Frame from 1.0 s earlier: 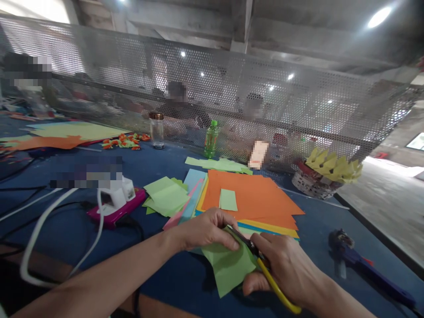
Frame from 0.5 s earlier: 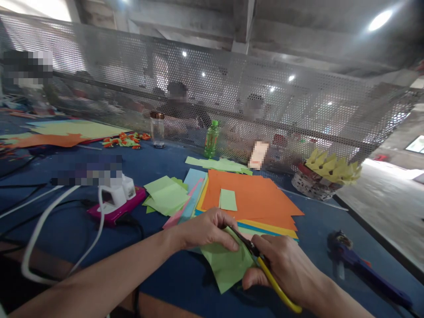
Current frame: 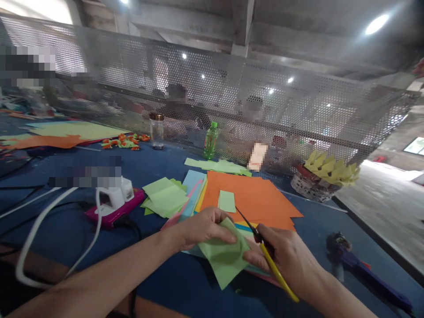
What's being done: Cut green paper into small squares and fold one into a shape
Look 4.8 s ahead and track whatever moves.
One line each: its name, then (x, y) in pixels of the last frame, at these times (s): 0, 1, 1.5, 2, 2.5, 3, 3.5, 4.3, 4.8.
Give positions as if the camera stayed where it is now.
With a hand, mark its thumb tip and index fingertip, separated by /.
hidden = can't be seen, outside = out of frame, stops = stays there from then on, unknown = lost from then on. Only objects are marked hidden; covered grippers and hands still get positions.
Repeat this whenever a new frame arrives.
yellow-handled scissors: (266, 253) (283, 243) stops
small green paper rectangle: (227, 201) (229, 202) (225, 171) (223, 165) hidden hidden hidden hidden hidden
light green paper square: (225, 254) (208, 194) (217, 212) (217, 209) (233, 221) (244, 236) (248, 231) (248, 221) (240, 222)
left hand: (239, 243)/(240, 238) (215, 184)/(216, 182) (225, 198)/(224, 202) (221, 195)/(218, 204) (204, 190)/(202, 184) (178, 194)/(174, 180) (175, 179)/(172, 165) (181, 181)/(177, 172) (224, 203)/(226, 201)
right hand: (245, 252)/(264, 250) (235, 204)/(233, 201) (226, 176)/(227, 174) (225, 167)/(227, 165) (237, 213)/(252, 221) (248, 225)/(262, 235) (252, 221)/(261, 232) (256, 214)/(259, 224) (254, 217)/(250, 220)

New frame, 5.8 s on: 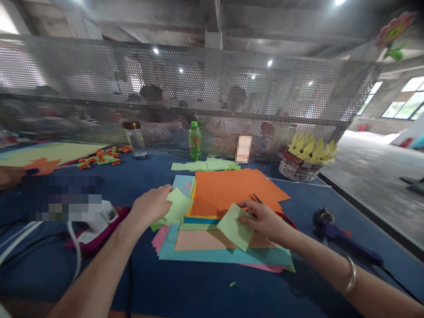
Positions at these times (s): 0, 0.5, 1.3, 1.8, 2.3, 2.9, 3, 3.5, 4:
light green paper square: (178, 207) (199, 210) (228, 219) (232, 224) (242, 228) (242, 230) (242, 231) stops
light green paper square: (236, 226) (234, 200) (229, 189) stops
light green paper square: (178, 205) (199, 208) (228, 215) (225, 206) (229, 214) (213, 202) (207, 201) stops
left hand: (169, 201)/(172, 192) (194, 200)/(192, 202) (221, 209)/(221, 207) (215, 201)/(215, 197) (225, 211)/(226, 211) (208, 198)/(211, 189) (202, 195)/(203, 185) (236, 248)/(241, 236) (228, 240)/(234, 246)
right hand: (238, 218)/(234, 212) (238, 196)/(232, 188) (249, 233)/(240, 222) (252, 229)/(245, 219) (260, 225)/(248, 226) (258, 232)/(249, 232) (256, 234)/(248, 234) (257, 234)/(247, 239) (247, 246)/(248, 246)

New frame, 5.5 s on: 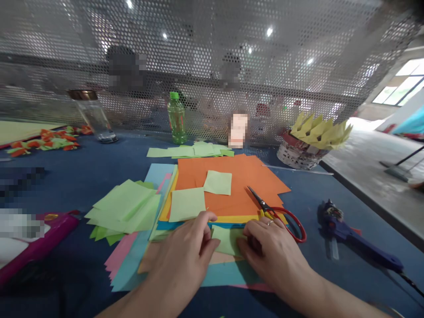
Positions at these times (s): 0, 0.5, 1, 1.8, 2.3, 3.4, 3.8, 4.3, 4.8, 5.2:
left hand: (210, 238)/(214, 223) (209, 235)/(213, 225) (213, 251)/(213, 231) (213, 246)/(224, 234) (239, 292)/(237, 267) (228, 293)/(224, 279) (224, 290)/(221, 277) (222, 292)/(221, 278) (218, 287)/(218, 279) (220, 282)/(217, 281)
right hand: (247, 239)/(254, 248) (245, 237)/(251, 247) (243, 242)/(252, 249) (244, 239)/(253, 250) (243, 240)/(252, 250) (250, 254)/(242, 227) (254, 254)/(243, 230) (244, 252)/(242, 226) (242, 254)/(243, 234) (252, 251)/(246, 239)

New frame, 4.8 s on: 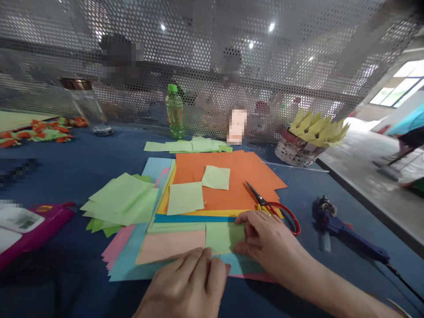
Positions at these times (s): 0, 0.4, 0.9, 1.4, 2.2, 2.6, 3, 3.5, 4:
left hand: (215, 276)/(215, 270) (217, 272)/(214, 271) (213, 241)/(220, 236) (195, 240)/(219, 243) (214, 242)/(214, 252) (211, 236)/(214, 228) (207, 238)/(214, 226) (209, 237)/(213, 227) (210, 234)/(215, 224)
right hand: (239, 246)/(240, 227) (248, 243)/(243, 232) (242, 236)/(246, 238) (245, 246)/(233, 246) (237, 243)/(243, 250) (235, 237)/(242, 242) (237, 239)/(248, 246) (237, 235)/(246, 243) (237, 234)/(246, 242)

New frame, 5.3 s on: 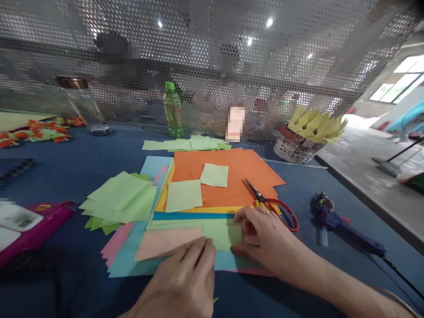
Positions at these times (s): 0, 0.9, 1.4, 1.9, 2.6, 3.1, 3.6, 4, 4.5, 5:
light green paper square: (223, 234) (222, 234) (222, 234) (222, 236) (219, 242) (218, 242) (215, 246) (218, 251) (216, 241) (216, 235)
left hand: (204, 272)/(215, 254) (198, 273)/(208, 256) (202, 272)/(206, 252) (194, 272)/(198, 264) (188, 227)/(205, 219) (193, 226)/(207, 222) (198, 222)/(209, 223) (213, 233)/(211, 216) (197, 234)/(214, 210) (192, 236)/(217, 210)
right hand: (240, 246)/(239, 226) (229, 246)/(239, 227) (235, 247)/(241, 227) (246, 245)/(242, 231) (228, 243)/(225, 231) (225, 253)/(217, 231) (230, 247)/(223, 247) (237, 253)/(230, 257) (234, 247)/(232, 256) (235, 247)/(231, 252)

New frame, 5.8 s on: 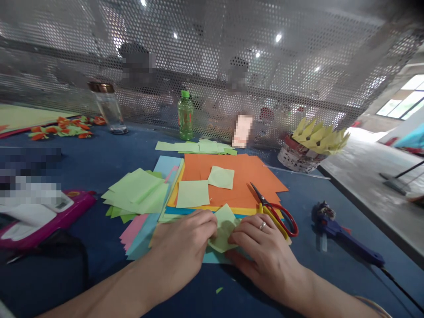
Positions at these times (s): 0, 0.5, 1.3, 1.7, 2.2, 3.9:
left hand: (206, 230)/(215, 242) (205, 231)/(215, 242) (198, 239)/(211, 253) (198, 239)/(210, 254) (197, 241)/(215, 249) (202, 254)/(214, 258)
right hand: (231, 250)/(234, 249) (239, 240)/(235, 249) (230, 242)/(234, 247) (229, 239)/(239, 247) (229, 239)/(239, 246) (229, 235)/(238, 244)

